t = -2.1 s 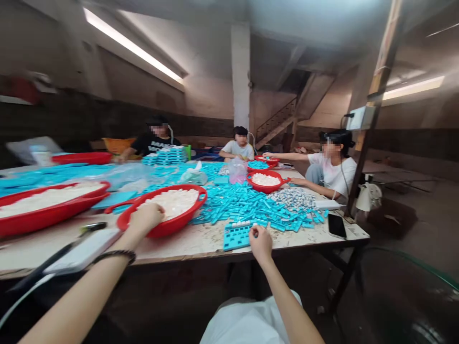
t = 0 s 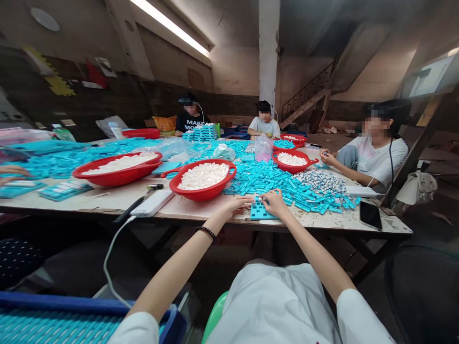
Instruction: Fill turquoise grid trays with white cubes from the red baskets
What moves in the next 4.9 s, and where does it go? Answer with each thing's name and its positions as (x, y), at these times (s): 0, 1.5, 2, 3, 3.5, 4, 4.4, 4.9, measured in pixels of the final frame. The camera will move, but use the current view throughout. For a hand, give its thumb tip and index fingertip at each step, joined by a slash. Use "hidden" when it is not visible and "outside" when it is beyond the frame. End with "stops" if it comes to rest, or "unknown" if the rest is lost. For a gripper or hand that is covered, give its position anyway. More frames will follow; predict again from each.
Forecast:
left hand: (257, 200)/(254, 200) (257, 203)/(251, 202) (257, 202)/(252, 202) (252, 199)/(250, 201) (249, 198)/(244, 200) (249, 198)/(245, 201) (249, 198)/(244, 200) (255, 201)/(254, 203)
right hand: (262, 200)/(259, 199) (262, 201)/(258, 198) (262, 201)/(258, 198) (257, 196)/(253, 188) (255, 204)/(251, 203) (255, 203)/(252, 203) (254, 198)/(254, 187) (255, 217)/(255, 192)

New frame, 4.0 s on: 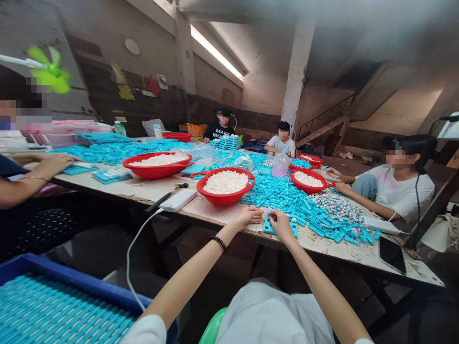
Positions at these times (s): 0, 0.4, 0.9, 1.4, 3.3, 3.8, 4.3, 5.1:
right hand: (271, 217)/(267, 216) (271, 211)/(272, 200) (269, 231)/(272, 206) (266, 230)/(271, 204) (275, 209)/(273, 206) (271, 210)/(270, 210) stops

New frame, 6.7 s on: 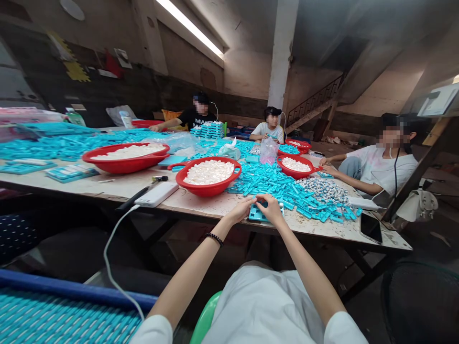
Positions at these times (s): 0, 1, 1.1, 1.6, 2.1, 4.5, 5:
right hand: (257, 203)/(254, 199) (258, 205)/(254, 200) (258, 205)/(254, 200) (258, 205)/(254, 201) (256, 205)/(253, 202) (318, 194)/(314, 193) (320, 195)/(319, 195)

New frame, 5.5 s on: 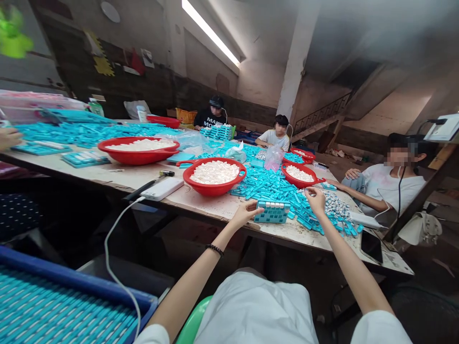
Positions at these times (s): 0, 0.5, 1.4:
small printed white cube: (307, 191) (282, 198) hidden
right hand: (306, 191)/(306, 189) (283, 196)/(282, 194) (260, 210)/(258, 208)

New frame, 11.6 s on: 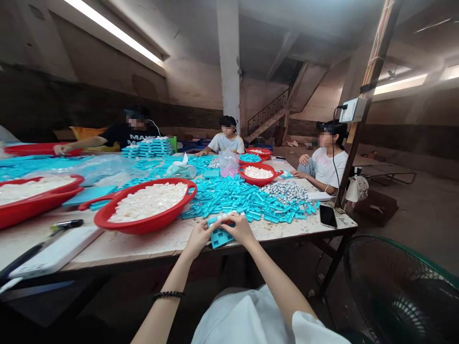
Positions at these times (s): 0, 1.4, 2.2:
left hand: (223, 222)/(223, 220) (226, 220)/(224, 218) (214, 214)/(216, 219)
right hand: (220, 225)/(218, 223) (223, 222)/(224, 225) (242, 211)/(237, 209)

